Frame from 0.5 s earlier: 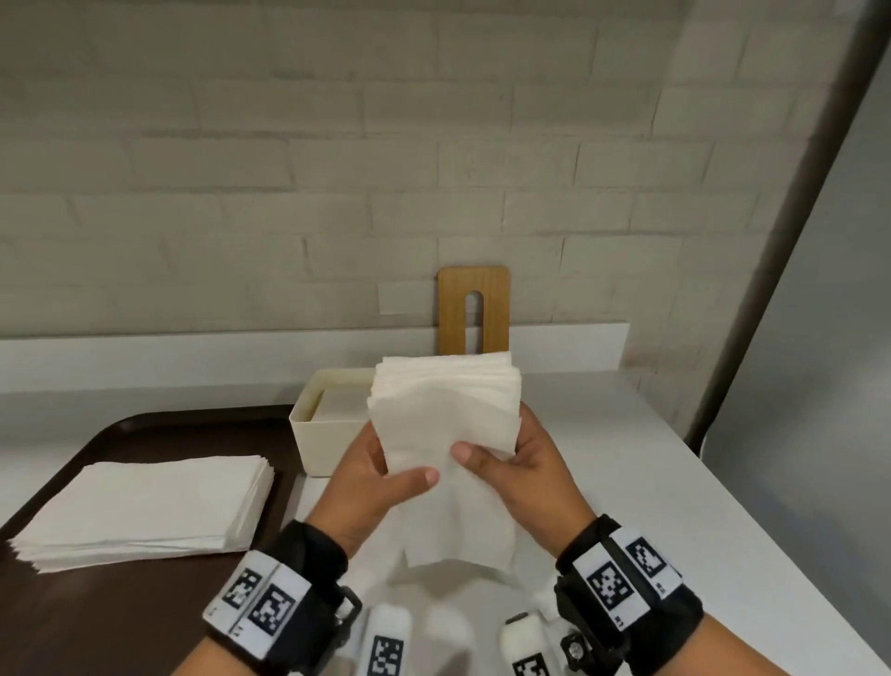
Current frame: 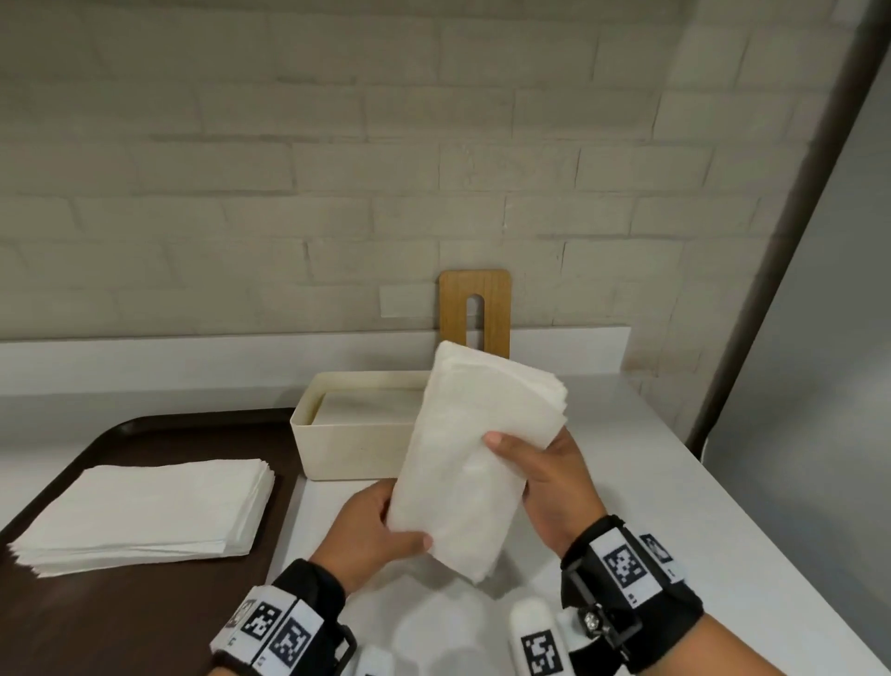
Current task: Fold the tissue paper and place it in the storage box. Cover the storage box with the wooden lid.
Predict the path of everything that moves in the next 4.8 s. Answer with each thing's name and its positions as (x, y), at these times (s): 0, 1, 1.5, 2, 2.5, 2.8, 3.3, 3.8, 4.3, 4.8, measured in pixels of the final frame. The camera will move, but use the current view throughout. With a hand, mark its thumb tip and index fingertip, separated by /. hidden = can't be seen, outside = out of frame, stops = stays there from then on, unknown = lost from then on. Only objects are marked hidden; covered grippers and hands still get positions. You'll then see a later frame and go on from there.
stack of folded white tissues: (473, 457) (407, 385) (382, 382) (388, 385) (387, 398) stops
slotted wooden lid: (475, 326) (475, 326) (475, 326) (475, 326) (475, 326) (475, 326) (477, 331) (467, 314) (411, 402) (412, 417)
left hand: (435, 539)/(425, 489) (345, 376)/(328, 355) (333, 395)/(325, 350) (340, 399)/(338, 327) (369, 425)/(350, 417) (334, 399)/(323, 372) (317, 397)/(310, 380) (310, 426)/(321, 397) (305, 414)/(319, 398) (324, 416)/(329, 393)
right hand: (484, 446)/(490, 402) (469, 380)/(481, 373) (431, 386)/(449, 364) (450, 386)/(445, 339) (412, 427)/(407, 401) (447, 352)/(446, 343) (473, 348)/(510, 297) (483, 307)/(472, 273) (413, 382)/(383, 365) (414, 401)/(382, 384)

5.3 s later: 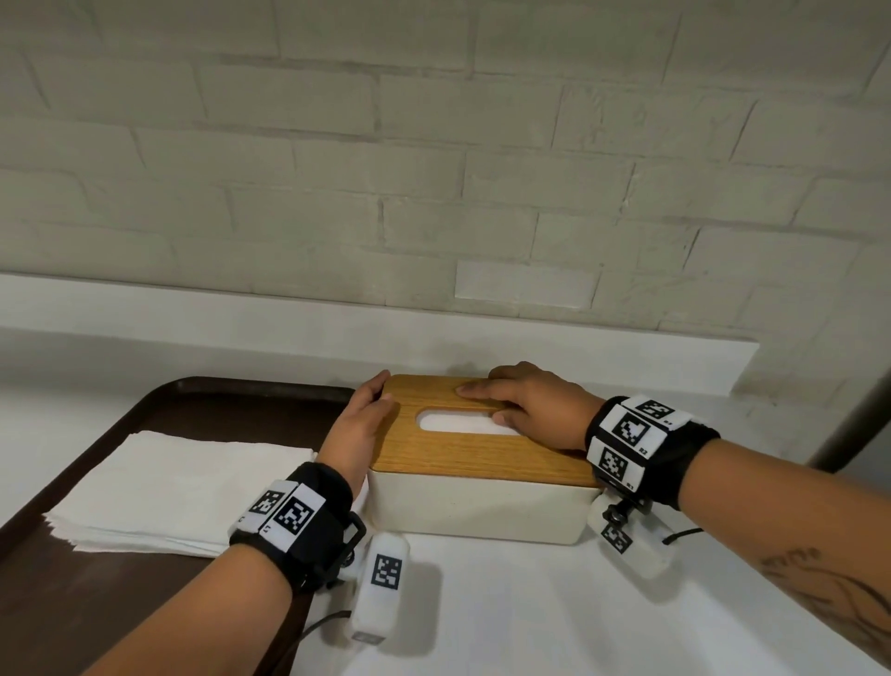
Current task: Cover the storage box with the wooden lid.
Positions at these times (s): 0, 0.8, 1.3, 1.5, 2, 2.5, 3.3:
left hand: (394, 397)/(392, 371) (429, 417)/(403, 373) (429, 421)/(407, 375) (429, 419)/(407, 373) (429, 420)/(406, 375) (431, 422)/(405, 373) (436, 408)/(405, 372)
right hand: (491, 410)/(454, 384) (502, 418)/(478, 383) (486, 431)/(456, 430) (490, 435)/(475, 441) (486, 434)/(486, 441) (489, 413)/(465, 409) (489, 423)/(481, 415)

